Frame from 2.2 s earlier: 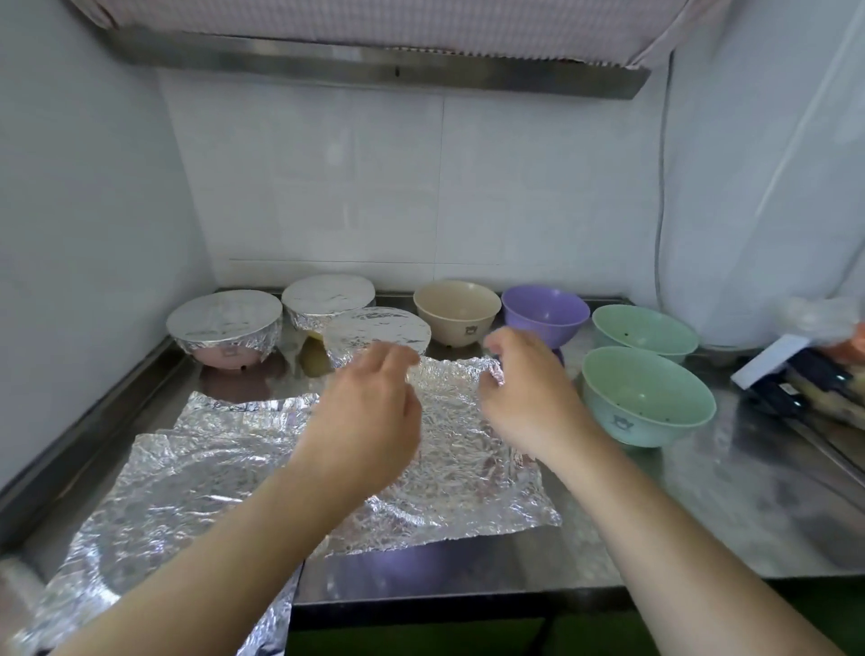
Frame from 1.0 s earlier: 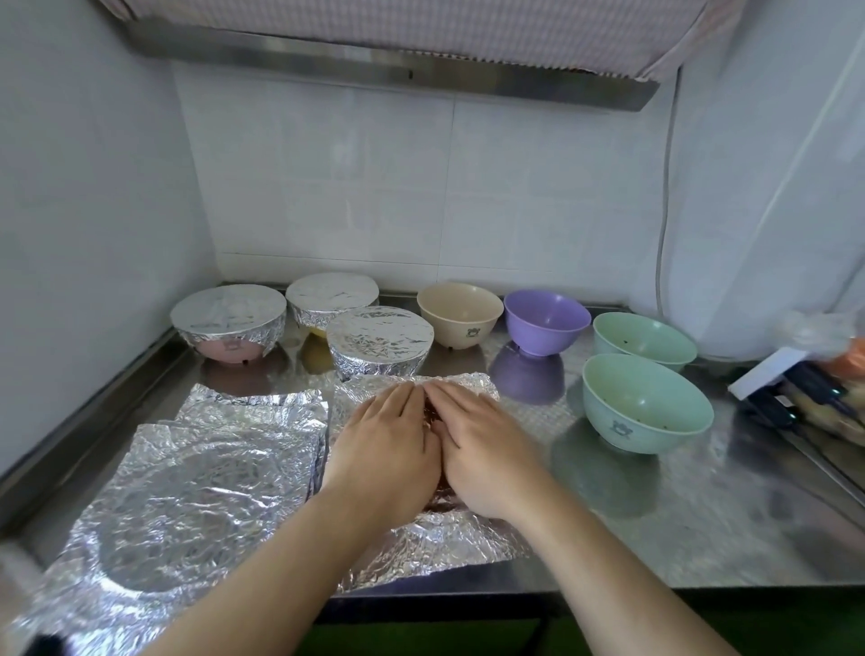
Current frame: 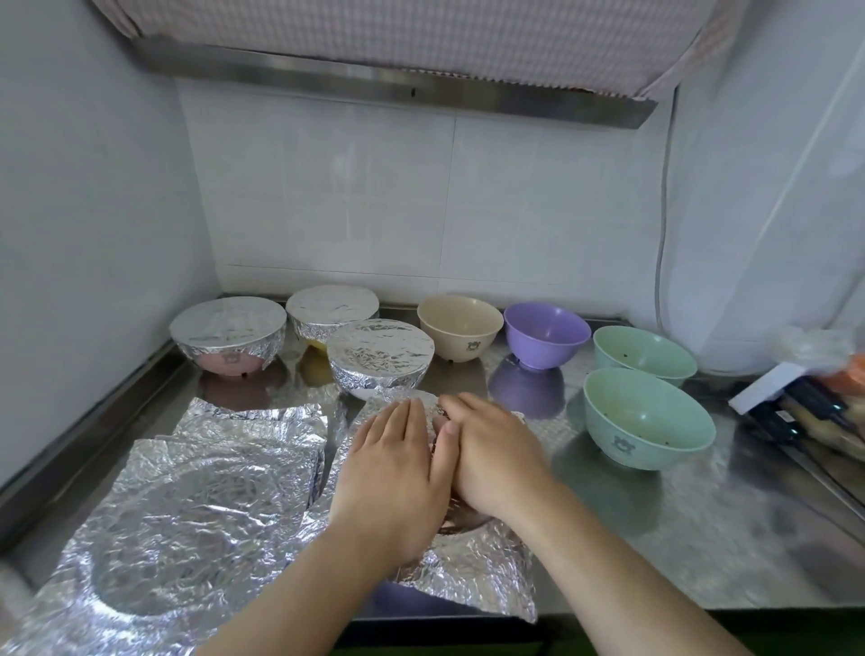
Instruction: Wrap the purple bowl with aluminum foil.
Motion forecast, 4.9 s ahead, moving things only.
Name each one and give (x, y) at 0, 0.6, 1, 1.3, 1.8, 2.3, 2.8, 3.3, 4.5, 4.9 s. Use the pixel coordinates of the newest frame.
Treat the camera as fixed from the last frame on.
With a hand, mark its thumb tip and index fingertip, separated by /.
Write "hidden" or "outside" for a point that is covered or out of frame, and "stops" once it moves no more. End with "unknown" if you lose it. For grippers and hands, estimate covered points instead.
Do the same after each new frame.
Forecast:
aluminum foil sheet: (449, 500) (448, 504) (437, 507) (458, 517) (469, 509) (455, 499) (458, 500) (463, 501) (454, 506) (455, 505)
right hand: (440, 423)/(440, 421) (443, 433)/(438, 403) (449, 452)/(464, 415) (441, 454)/(430, 423) (467, 427)/(458, 408) (466, 431)/(460, 406) (462, 435)/(457, 432) (465, 430)/(458, 424) (454, 423)/(442, 407) (460, 422)/(456, 414)

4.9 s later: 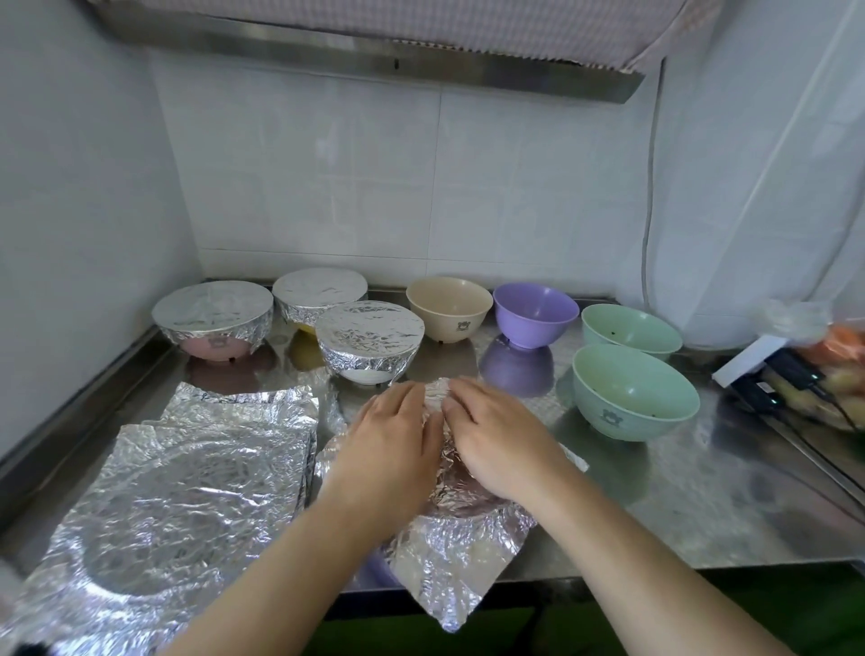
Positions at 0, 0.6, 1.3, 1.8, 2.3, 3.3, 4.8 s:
left hand: (432, 411)/(430, 406) (427, 414)/(410, 378) (434, 417)/(415, 396) (434, 413)/(412, 389) (425, 405)/(400, 379) (435, 420)/(411, 385) (438, 421)/(407, 394)
right hand: (451, 398)/(447, 391) (440, 402)/(438, 377) (443, 405)/(431, 379) (444, 409)/(449, 395) (441, 415)/(452, 404) (437, 395)/(435, 410) (451, 397)/(454, 413)

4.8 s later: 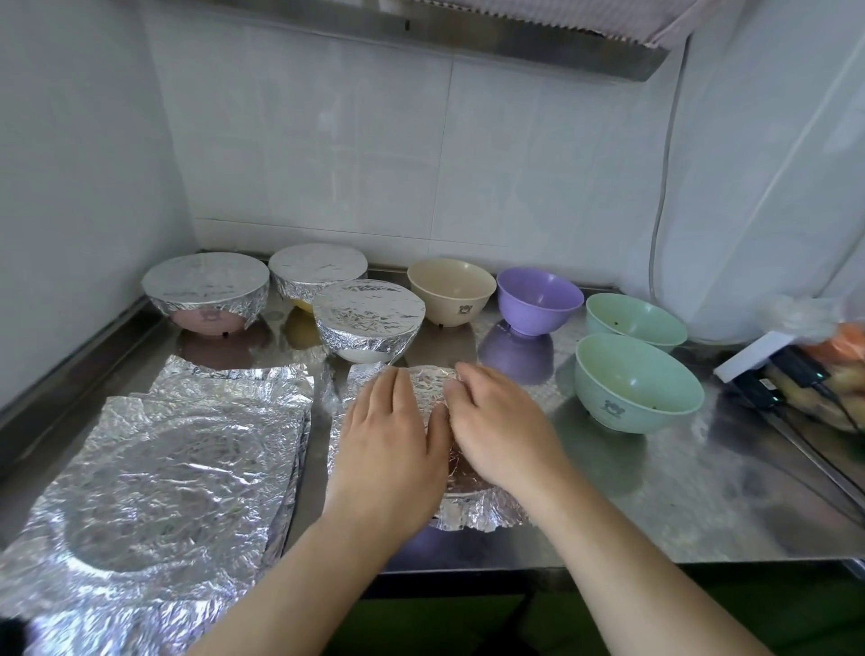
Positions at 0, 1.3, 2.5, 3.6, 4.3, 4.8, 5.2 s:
aluminum foil sheet: (451, 453) (445, 455) (446, 458) (448, 445) (438, 431) (440, 432) (444, 435)
left hand: (438, 405)/(407, 376) (435, 404)/(417, 387) (433, 402)/(399, 357) (434, 402)/(401, 359) (469, 508)/(380, 354) (460, 519)/(380, 353) (428, 392)/(395, 349)
right hand: (452, 381)/(454, 397) (447, 382)/(443, 381) (450, 372)/(452, 395) (454, 383)/(454, 374) (451, 494)/(477, 367) (452, 516)/(480, 364) (460, 381)/(460, 351)

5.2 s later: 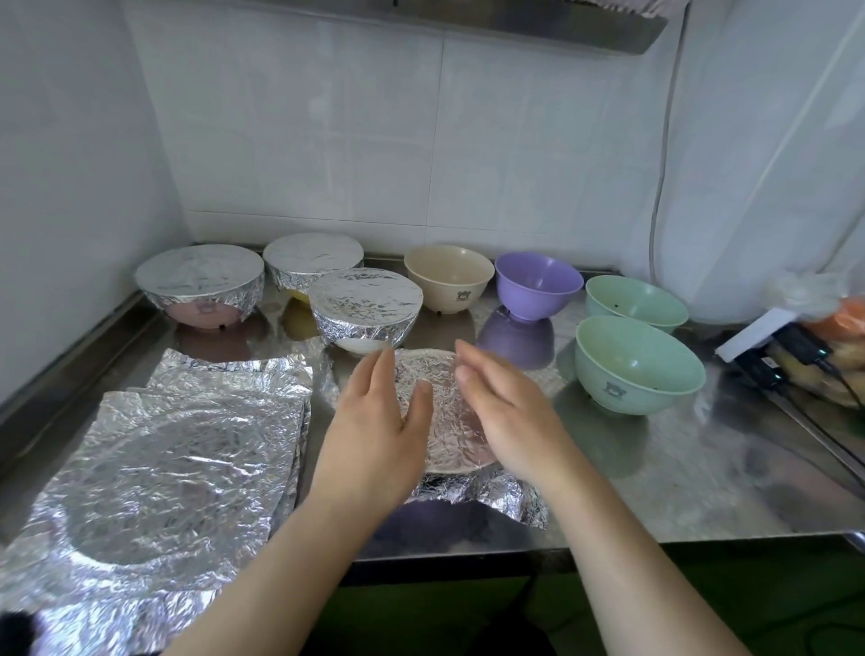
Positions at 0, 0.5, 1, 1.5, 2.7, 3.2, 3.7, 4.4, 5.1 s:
left hand: (426, 378)/(392, 335) (418, 381)/(388, 347) (403, 385)/(389, 354) (414, 391)/(391, 351) (460, 506)/(364, 346) (452, 504)/(371, 355) (477, 498)/(378, 353) (487, 490)/(372, 349) (462, 496)/(361, 365)
right hand: (459, 366)/(459, 337) (463, 359)/(466, 337) (448, 365)/(453, 383) (449, 359)/(451, 366) (462, 507)/(497, 361) (477, 491)/(496, 368) (495, 378)/(476, 368) (430, 359)/(420, 339) (487, 342)/(453, 357)

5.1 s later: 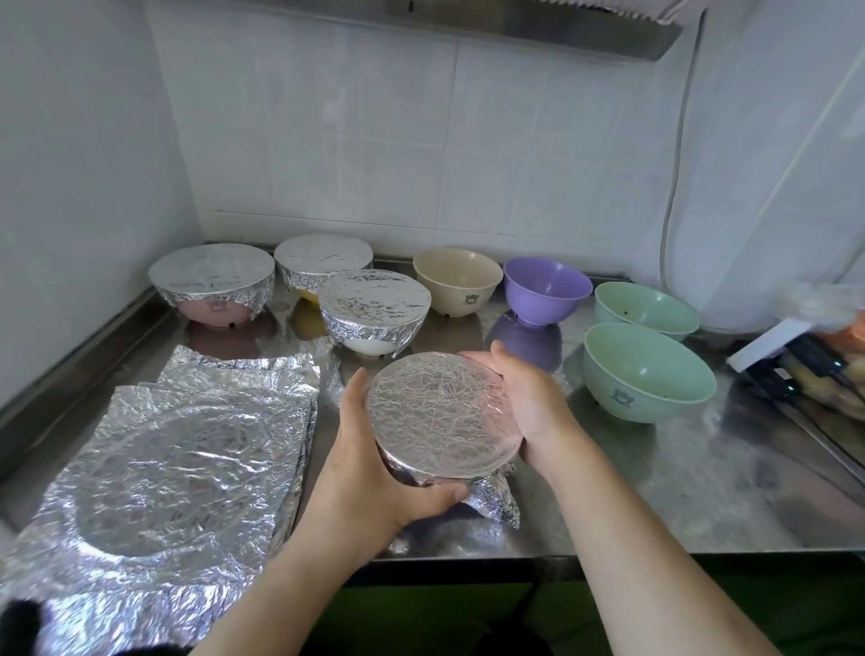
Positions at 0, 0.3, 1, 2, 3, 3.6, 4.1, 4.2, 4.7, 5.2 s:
left hand: (466, 499)/(368, 366) (464, 503)/(390, 383) (481, 500)/(354, 383) (457, 472)/(380, 377) (448, 495)/(395, 385) (474, 503)/(368, 379) (476, 503)/(383, 385) (477, 503)/(384, 385) (474, 505)/(390, 385) (425, 486)/(371, 387)
right hand: (494, 345)/(460, 360) (514, 349)/(467, 360) (495, 404)/(469, 390) (459, 469)/(476, 401) (455, 494)/(483, 403) (481, 502)/(504, 387) (455, 499)/(499, 385) (459, 498)/(501, 384) (468, 495)/(494, 396) (486, 491)/(521, 382)

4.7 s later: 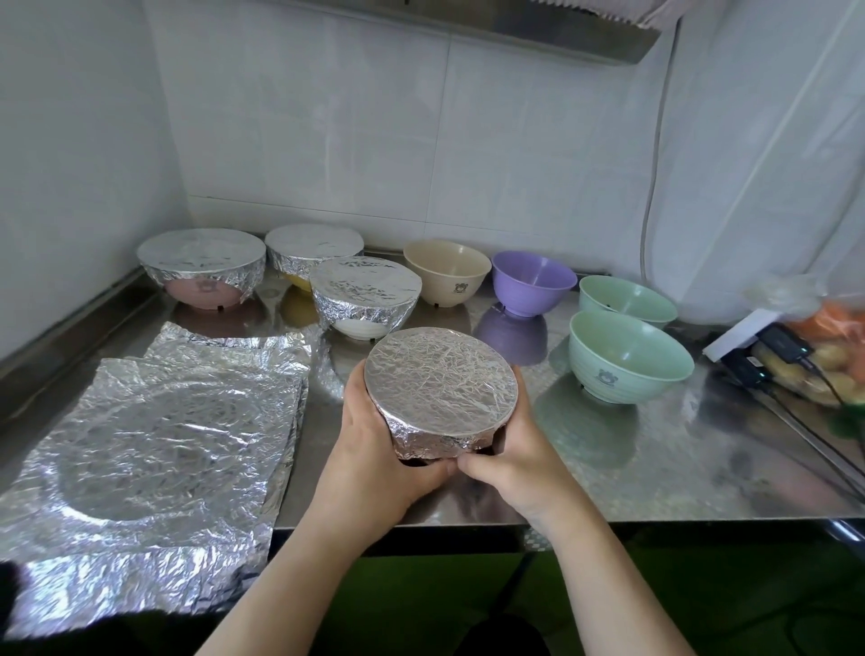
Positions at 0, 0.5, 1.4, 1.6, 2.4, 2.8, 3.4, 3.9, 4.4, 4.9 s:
left hand: (466, 470)/(384, 355) (418, 450)/(365, 358) (431, 447)/(395, 360) (425, 445)/(397, 362) (421, 439)/(392, 365) (428, 443)/(394, 361) (442, 448)/(390, 363) (444, 450)/(384, 357) (415, 445)/(376, 372) (443, 447)/(383, 355)
right hand: (459, 466)/(484, 371) (476, 463)/(510, 358) (442, 457)/(511, 355) (446, 454)/(510, 357) (444, 453)/(507, 357) (443, 446)/(520, 353) (443, 454)/(518, 355) (447, 464)/(513, 356) (493, 443)/(508, 366) (481, 444)/(507, 362)

